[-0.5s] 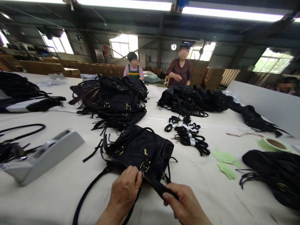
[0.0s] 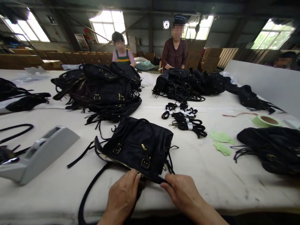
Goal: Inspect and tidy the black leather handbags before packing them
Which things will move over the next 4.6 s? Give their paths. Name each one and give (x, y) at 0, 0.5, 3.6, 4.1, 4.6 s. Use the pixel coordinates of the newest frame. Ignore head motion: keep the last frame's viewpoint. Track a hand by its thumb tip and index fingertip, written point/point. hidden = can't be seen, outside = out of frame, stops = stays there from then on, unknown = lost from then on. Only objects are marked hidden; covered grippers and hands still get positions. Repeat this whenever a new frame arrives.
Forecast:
black leather handbag with gold buckles: (138, 149) (138, 150) hidden (135, 142) (136, 147)
left hand: (136, 174)/(136, 178) (82, 152)/(76, 149) unknown
right hand: (164, 184)/(168, 188) (157, 187)/(155, 173) unknown

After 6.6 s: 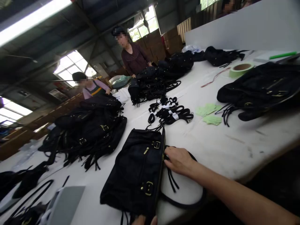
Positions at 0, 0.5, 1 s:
right hand: (167, 159)/(168, 156) (168, 162)/(169, 161) (171, 160)/(169, 162)

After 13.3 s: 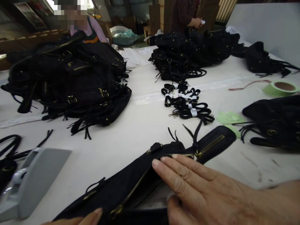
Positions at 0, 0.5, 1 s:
black leather handbag with gold buckles: (141, 181) (173, 172) (203, 163)
right hand: (175, 211)/(169, 203) (203, 167)/(191, 138) (203, 137)/(207, 143)

